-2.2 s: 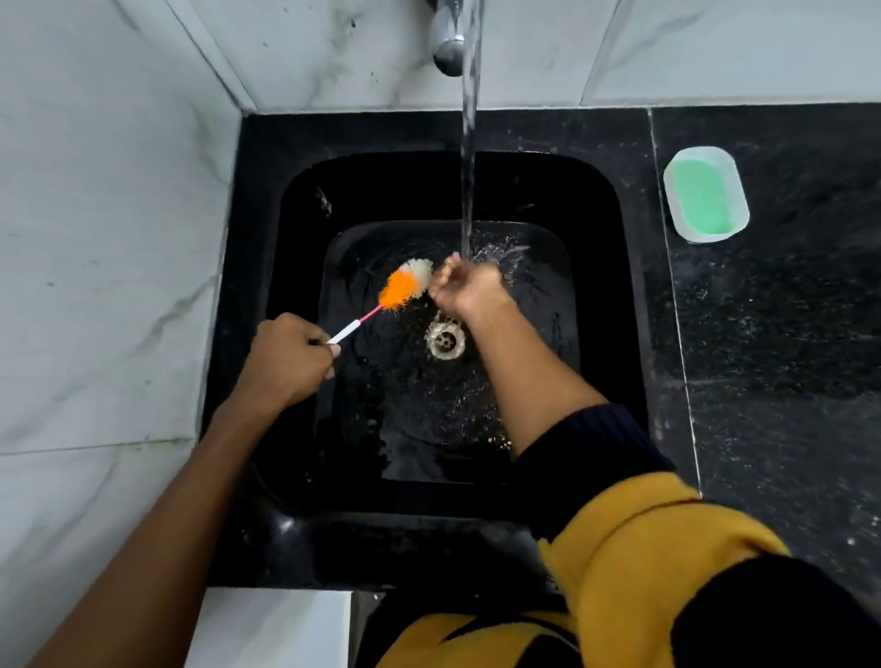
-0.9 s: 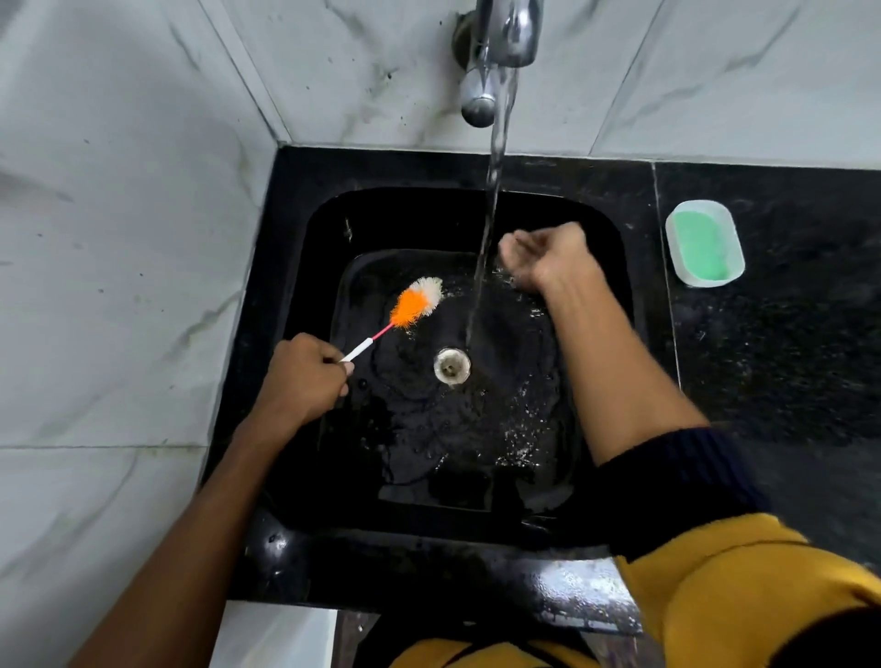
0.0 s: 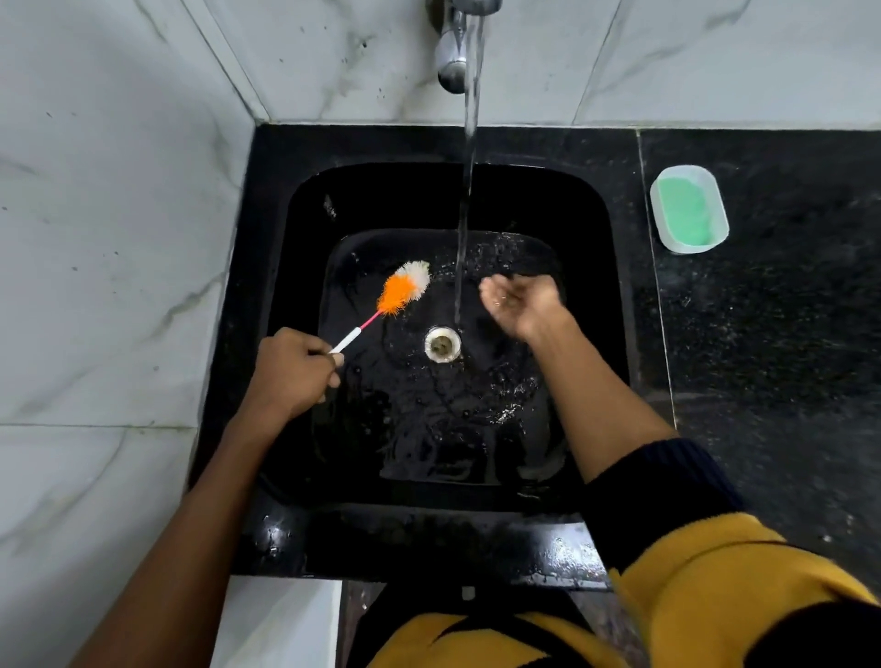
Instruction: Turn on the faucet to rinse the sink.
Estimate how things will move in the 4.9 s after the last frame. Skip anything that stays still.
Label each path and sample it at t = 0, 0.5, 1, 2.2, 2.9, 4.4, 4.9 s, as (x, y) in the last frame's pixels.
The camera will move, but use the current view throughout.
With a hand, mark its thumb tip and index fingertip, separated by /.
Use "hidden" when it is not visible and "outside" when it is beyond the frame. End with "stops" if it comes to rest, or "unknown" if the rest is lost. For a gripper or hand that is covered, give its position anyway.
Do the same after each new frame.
orange and white bottle brush: (385, 306) (359, 327) (381, 335) (357, 338) (318, 339) (320, 345) (333, 340)
left hand: (337, 355)/(341, 365) (319, 389)/(327, 400) (341, 393)/(350, 404) (320, 399)/(330, 409) (290, 405)/(299, 416) (291, 413)/(301, 422) (300, 405)/(310, 416)
right hand: (515, 286)/(498, 280) (468, 323)/(454, 338) (491, 323)/(477, 334) (464, 277)/(449, 274) (457, 326)/(436, 334) (435, 429)/(433, 449) (483, 210)/(444, 200)

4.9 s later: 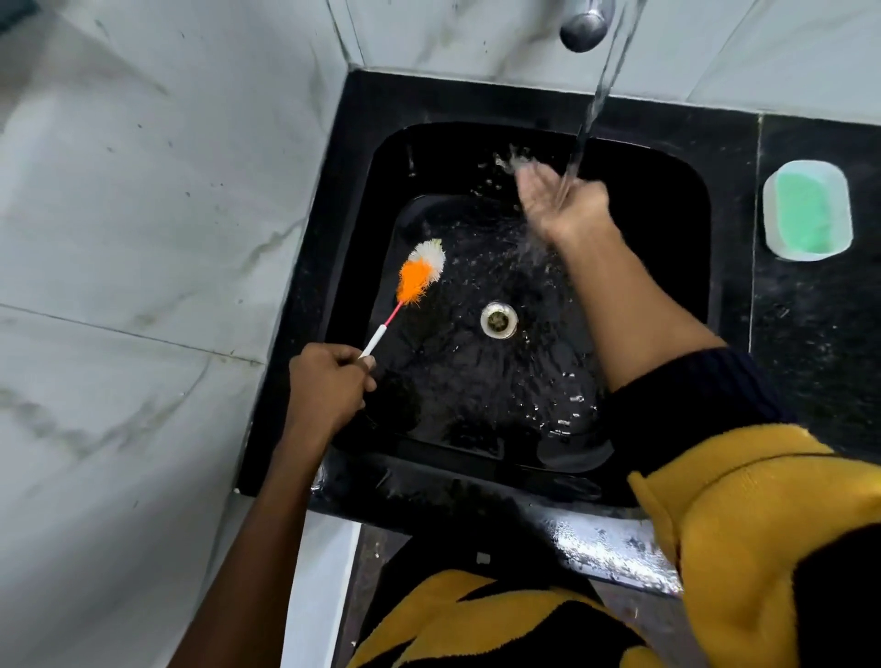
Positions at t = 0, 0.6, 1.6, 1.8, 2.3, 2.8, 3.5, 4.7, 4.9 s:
orange and white bottle brush: (405, 299) (409, 303) (412, 310) (413, 311) (396, 307) (416, 304) (420, 290) (428, 303) (429, 313)
left hand: (365, 358)/(374, 370) (370, 362)/(378, 373) (376, 369)/(384, 384) (376, 369)/(384, 382) (362, 366)/(372, 375) (380, 365)/(389, 377) (386, 350)/(395, 364) (390, 367)/(400, 382) (393, 374)/(402, 392)
right hand: (573, 185)/(533, 169) (527, 268)/(531, 262) (524, 242)/(519, 239) (534, 195)/(520, 190) (507, 266)/(481, 270) (538, 288)/(519, 289) (552, 107)/(564, 105) (539, 162)/(558, 165) (537, 179)/(520, 206)

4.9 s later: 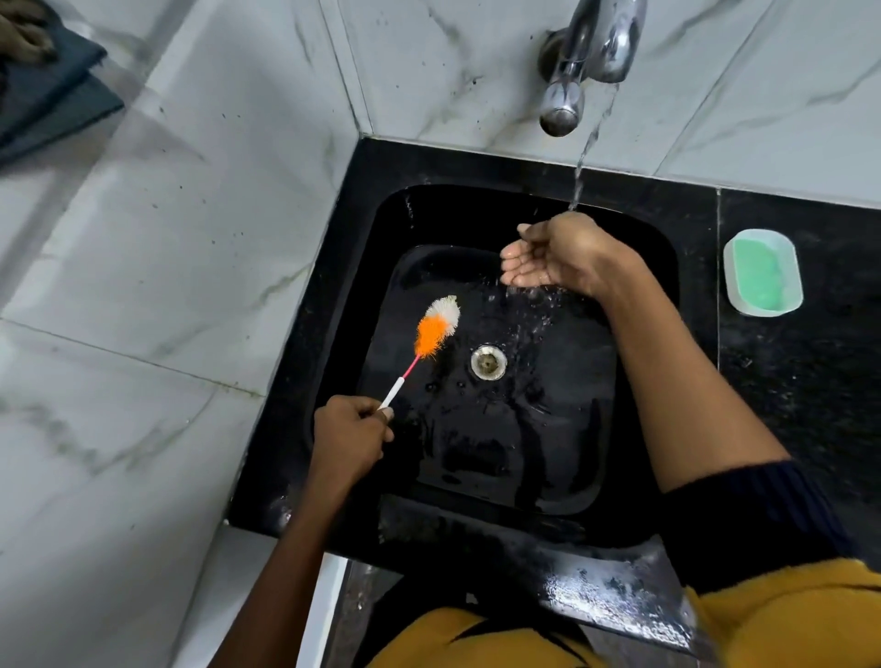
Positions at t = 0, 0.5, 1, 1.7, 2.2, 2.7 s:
orange and white bottle brush: (421, 353) (419, 360) (412, 365) (420, 375) (443, 385) (559, 403)
left hand: (385, 409)/(393, 426) (381, 420)/(391, 433) (376, 426)/(386, 440) (376, 436)/(388, 447) (397, 442)/(408, 457) (533, 485)/(522, 515)
right hand: (521, 237)/(506, 260) (534, 363)/(518, 368) (524, 342)/(512, 339) (519, 405)/(515, 407) (491, 422)/(487, 426) (537, 432)/(533, 452)

